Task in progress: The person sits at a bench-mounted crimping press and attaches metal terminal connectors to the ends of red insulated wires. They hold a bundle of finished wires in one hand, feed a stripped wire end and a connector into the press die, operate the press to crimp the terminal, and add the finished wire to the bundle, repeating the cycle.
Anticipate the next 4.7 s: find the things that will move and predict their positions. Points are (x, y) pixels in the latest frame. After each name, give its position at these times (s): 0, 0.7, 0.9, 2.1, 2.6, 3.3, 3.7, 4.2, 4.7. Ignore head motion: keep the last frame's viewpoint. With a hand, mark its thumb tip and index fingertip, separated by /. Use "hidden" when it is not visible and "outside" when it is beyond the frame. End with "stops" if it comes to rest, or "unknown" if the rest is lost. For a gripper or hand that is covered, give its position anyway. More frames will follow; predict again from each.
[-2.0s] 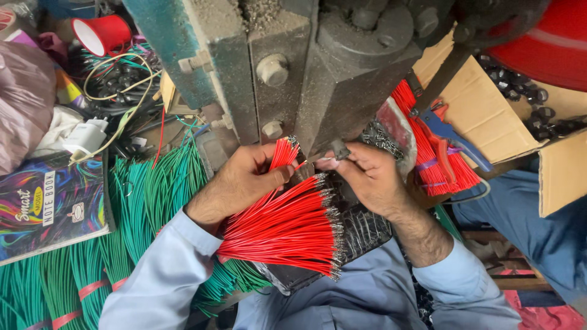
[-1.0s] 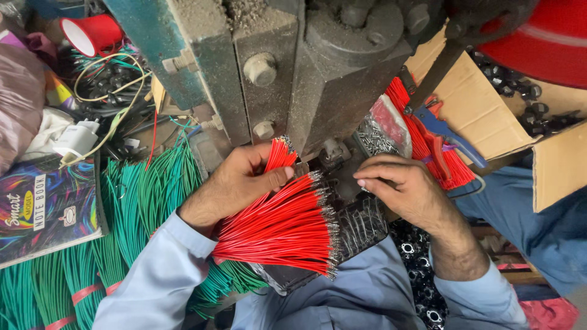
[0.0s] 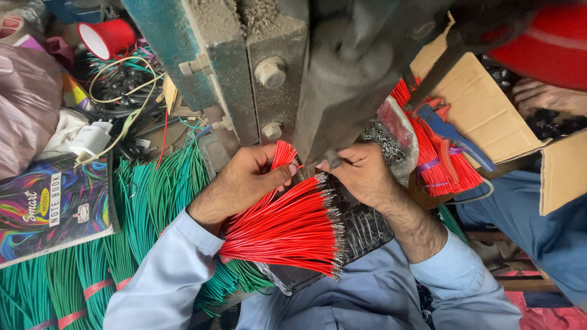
left hand: (294, 171)/(296, 173) (296, 177)/(298, 173) (292, 188)/(296, 179) (294, 176)/(296, 173) (294, 174)/(297, 175) (293, 173)/(295, 175) (298, 186)/(296, 178) (294, 175)/(299, 173) (293, 172)/(298, 170)
right hand: (324, 161)/(323, 160) (386, 148)/(380, 130) (385, 161)/(370, 144) (364, 190)/(354, 185) (333, 167)/(329, 163) (323, 167)/(324, 167) (342, 183)/(336, 175) (360, 192)/(364, 185) (325, 168)/(327, 167)

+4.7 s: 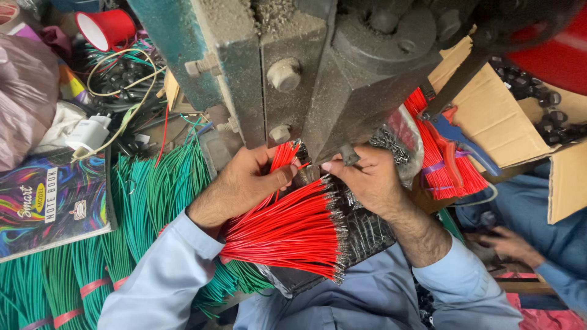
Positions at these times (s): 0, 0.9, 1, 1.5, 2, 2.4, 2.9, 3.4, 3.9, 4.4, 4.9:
bundle of red wires: (283, 229) (283, 230) (282, 230) (283, 246) (279, 244) stops
left hand: (295, 171)/(300, 169) (296, 188)/(302, 173) (299, 184)/(304, 175) (304, 226)/(314, 197) (290, 184)/(296, 180) (298, 179)/(298, 173) (294, 174)/(297, 174) (297, 171)/(301, 171) (298, 172)/(297, 174) (298, 178)/(299, 175) (296, 176)/(300, 169)
right hand: (327, 168)/(329, 167) (354, 192)/(349, 184) (353, 196)/(352, 188) (367, 175)/(361, 167) (356, 170)/(352, 163) (326, 166)/(323, 162) (323, 167)/(321, 164) (326, 164)/(328, 165) (325, 163)/(325, 161) (366, 173)/(359, 166) (364, 193)/(365, 185)

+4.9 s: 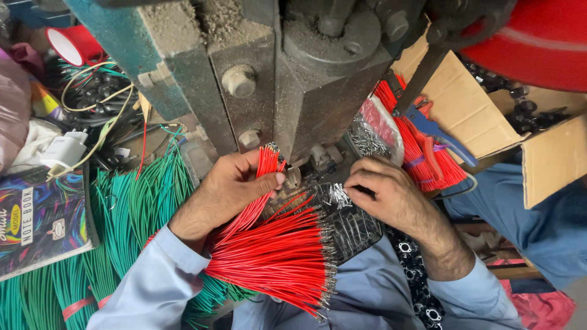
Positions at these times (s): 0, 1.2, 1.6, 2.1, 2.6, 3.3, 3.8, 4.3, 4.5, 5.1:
right hand: (350, 191)/(350, 184) (309, 168)/(312, 170) (309, 175)/(307, 169) (342, 180)/(338, 174) (340, 183)/(337, 176) (332, 164)/(324, 160) (311, 168)/(315, 169) (333, 174)/(327, 168) (352, 180)/(349, 171) (315, 164)/(314, 163)

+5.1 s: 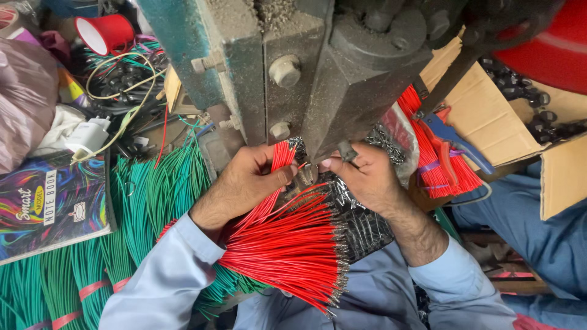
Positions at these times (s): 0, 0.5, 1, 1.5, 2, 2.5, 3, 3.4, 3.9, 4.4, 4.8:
right hand: (328, 164)/(327, 162) (321, 165)/(323, 164) (349, 179)/(343, 171) (352, 186)/(353, 178) (360, 187)/(354, 179) (358, 177)/(353, 170) (329, 168)/(325, 163) (324, 166)/(327, 168) (319, 167)/(323, 168) (361, 179)/(353, 171) (351, 184)/(348, 177)

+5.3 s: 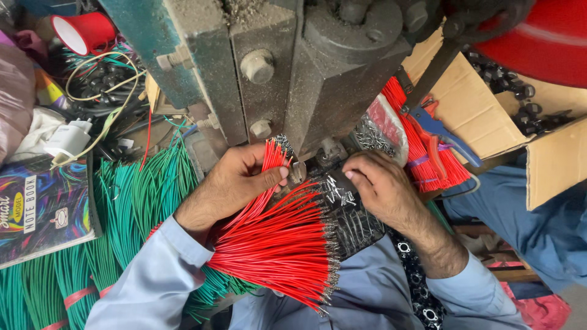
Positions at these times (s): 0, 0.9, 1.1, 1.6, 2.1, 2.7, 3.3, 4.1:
right hand: (351, 174)/(347, 168) (314, 164)/(319, 165) (315, 163)/(314, 162) (337, 181)/(337, 173) (355, 178)/(347, 164) (357, 178)/(346, 164) (342, 161)/(333, 156) (318, 160)/(318, 160)

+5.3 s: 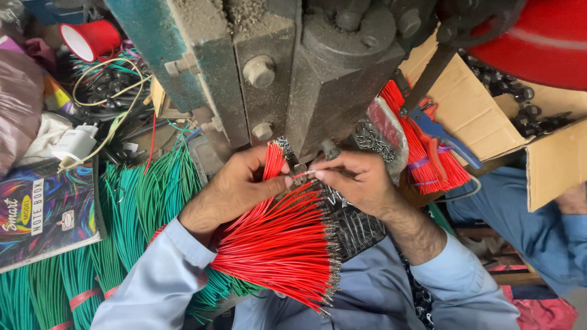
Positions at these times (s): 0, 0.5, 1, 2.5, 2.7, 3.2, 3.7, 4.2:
right hand: (322, 175)/(315, 167) (344, 185)/(344, 177) (320, 165)/(318, 162) (347, 179)/(346, 171) (329, 167)/(325, 163) (315, 167)/(317, 169) (332, 183)/(328, 177) (340, 174)/(343, 163)

